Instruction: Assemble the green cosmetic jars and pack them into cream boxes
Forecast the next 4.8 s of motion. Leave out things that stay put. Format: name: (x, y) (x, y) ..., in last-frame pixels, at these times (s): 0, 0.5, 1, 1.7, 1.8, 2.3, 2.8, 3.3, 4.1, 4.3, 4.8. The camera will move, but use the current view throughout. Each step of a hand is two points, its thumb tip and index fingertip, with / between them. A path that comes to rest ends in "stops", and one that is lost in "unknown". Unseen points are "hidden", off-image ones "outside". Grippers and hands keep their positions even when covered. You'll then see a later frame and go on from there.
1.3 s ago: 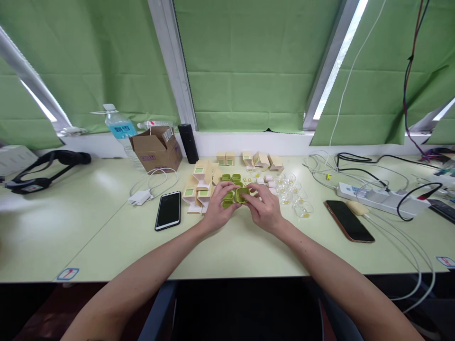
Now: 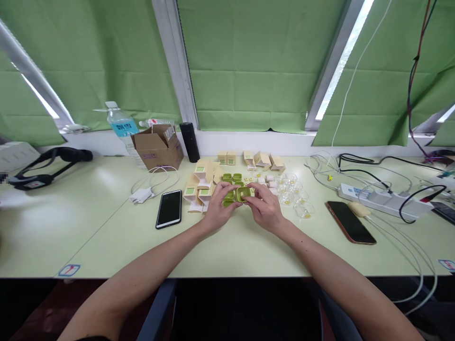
green jar lid: (243, 193) (243, 193) (242, 194) (233, 187) (233, 187) (234, 187) (239, 192) (241, 195) (240, 196) (239, 196) (236, 193)
white inner jar insert: hidden hidden hidden (264, 201) (264, 200) (259, 193) (250, 192) (248, 195) (246, 196) (244, 196) (241, 196)
left hand: (242, 202)/(241, 188) (242, 202)/(241, 188) (242, 203)/(241, 188) (236, 194)/(231, 180) (236, 194)/(231, 180) (235, 195)/(233, 181) (239, 200)/(239, 185) (241, 202)/(242, 187) (244, 204)/(242, 189) (243, 203)/(241, 188) (243, 197)/(243, 185)
right hand: (248, 200)/(241, 199) (247, 201)/(240, 199) (247, 200)/(240, 197) (267, 197)/(266, 193) (265, 203)/(264, 196) (260, 196)/(259, 192) (250, 192)/(251, 189) (246, 196)/(247, 192) (244, 195)/(244, 195) (243, 196)/(242, 195) (244, 202)/(239, 191)

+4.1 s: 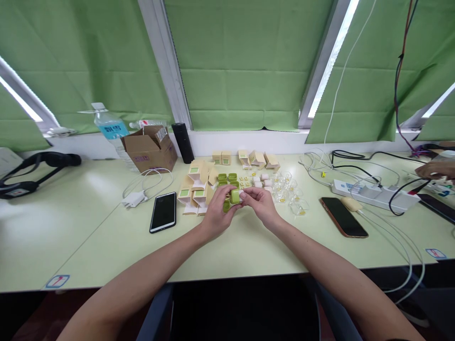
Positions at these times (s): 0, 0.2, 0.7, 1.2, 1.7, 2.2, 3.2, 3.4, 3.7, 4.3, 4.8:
right hand: (239, 195)/(239, 195) (238, 196)/(237, 194) (239, 202)/(235, 191) (243, 200)/(236, 193) (243, 200)/(236, 195) (242, 202)/(235, 196) (241, 203)/(232, 196) (240, 202)/(232, 195) (240, 203)/(231, 190) (240, 202)/(236, 191) (238, 202)/(237, 192)

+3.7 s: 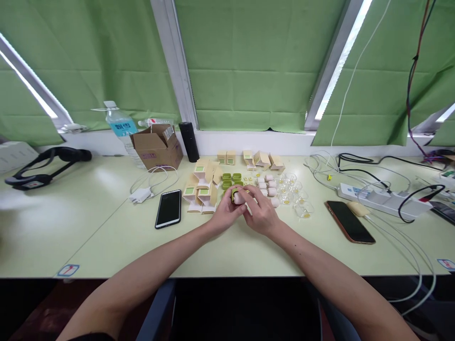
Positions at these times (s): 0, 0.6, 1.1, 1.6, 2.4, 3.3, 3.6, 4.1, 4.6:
green jar lid: (236, 194) (240, 194) (239, 194) (239, 194) (241, 192) (226, 181) (226, 181) (229, 183) (235, 186)
white inner jar insert: (238, 198) (240, 199) (239, 199) (240, 199) (242, 197) (232, 183) (232, 183) (235, 185) (240, 189)
clear plastic jar body: hidden hidden hidden hidden hidden hidden (255, 171) (257, 184) (247, 195)
left hand: (247, 205)/(244, 187) (244, 199)/(246, 193) (244, 199)/(246, 195) (243, 199)/(247, 194) (239, 200)/(247, 190) (231, 188)/(223, 174) (231, 187)/(223, 174) (232, 190)/(226, 175) (235, 194)/(231, 179)
right hand: (244, 203)/(236, 189) (244, 202)/(240, 190) (242, 202)/(241, 192) (243, 202)/(241, 192) (244, 201)/(241, 188) (247, 175)/(252, 173) (252, 169)/(252, 165) (256, 190)/(259, 181) (245, 202)/(251, 184)

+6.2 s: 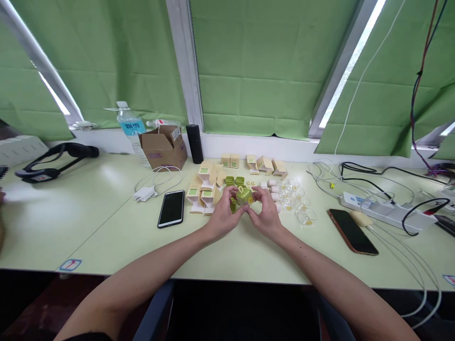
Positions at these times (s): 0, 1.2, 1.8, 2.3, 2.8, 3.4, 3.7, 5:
green jar lid: (243, 194) (245, 197) (251, 215) (253, 219) stops
small cream ring handle: (240, 189) (245, 190) (252, 213) (252, 218) stops
clear plastic jar body: (246, 202) (245, 203) (251, 221) (252, 227) stops
cream box with green label: (252, 162) (252, 162) (252, 162) (252, 162) (252, 163) (227, 172) (231, 176) (249, 190)
left hand: (248, 206)/(238, 191) (243, 204)/(242, 195) (250, 223)/(250, 215) (252, 225)/(252, 212) (242, 205)/(244, 203) (223, 180)/(220, 178) (229, 187)/(223, 182) (243, 205)/(241, 187)
right hand: (246, 205)/(251, 189) (246, 204)/(248, 195) (262, 189)/(260, 185) (258, 180)/(255, 182) (257, 175)/(252, 172) (250, 216)/(238, 214) (260, 208)/(251, 205) (254, 205)/(250, 189)

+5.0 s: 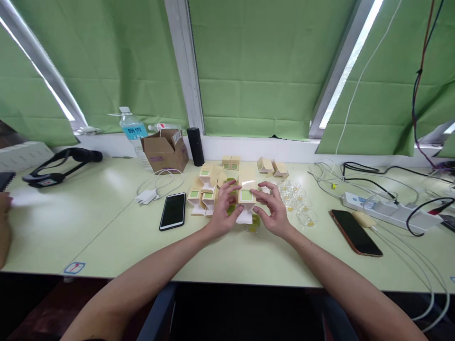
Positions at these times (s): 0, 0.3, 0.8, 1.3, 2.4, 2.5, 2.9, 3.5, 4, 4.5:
cream box with green label: (247, 192) (248, 194) (250, 193) (247, 192) (247, 194) (247, 193) (247, 194) (246, 193) (242, 186) (232, 187)
left hand: (244, 207)/(241, 189) (244, 205)/(242, 189) (250, 220)/(243, 184) (243, 208)/(238, 187) (244, 209)/(241, 191) (244, 208)/(241, 191) (244, 207)/(241, 193) (244, 207)/(240, 192) (246, 206)/(234, 195) (233, 193)/(220, 184)
right hand: (255, 206)/(250, 191) (254, 205)/(251, 192) (256, 200)/(254, 188) (256, 206)/(250, 191) (250, 209)/(250, 194) (250, 208)/(249, 194) (252, 206)/(249, 194) (252, 206)/(248, 195) (249, 216)/(237, 207) (251, 233)/(247, 211)

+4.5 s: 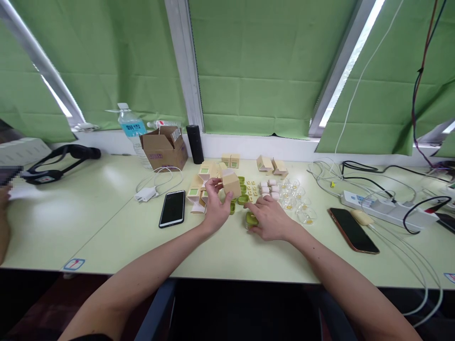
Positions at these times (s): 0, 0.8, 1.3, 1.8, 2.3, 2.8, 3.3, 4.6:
green jar lid: (252, 218) (275, 182) (275, 184) (256, 200) (255, 200) (250, 204) (248, 207) (249, 211)
small cream ring handle: hidden (282, 181) (284, 187) (263, 201) (257, 200) hidden hidden hidden
clear plastic jar body: (251, 225) (267, 187) (267, 184) (247, 201) (247, 203) (245, 207) hidden hidden
cream box with green label: (231, 185) (254, 215) (255, 214) (249, 215) stops
left hand: (233, 190)/(220, 181) (242, 216)/(249, 195) (251, 218)/(256, 211) (244, 211)/(249, 203) (240, 209)/(246, 196) (241, 209)/(247, 193) (240, 209)/(247, 193) (245, 208)/(241, 192)
right hand: (250, 230)/(246, 209) (268, 187)/(273, 175) (267, 192)/(277, 178) (250, 210)/(252, 193) (252, 208)/(253, 197) (251, 211)/(249, 204) (252, 203)/(249, 207) (255, 205)/(256, 193)

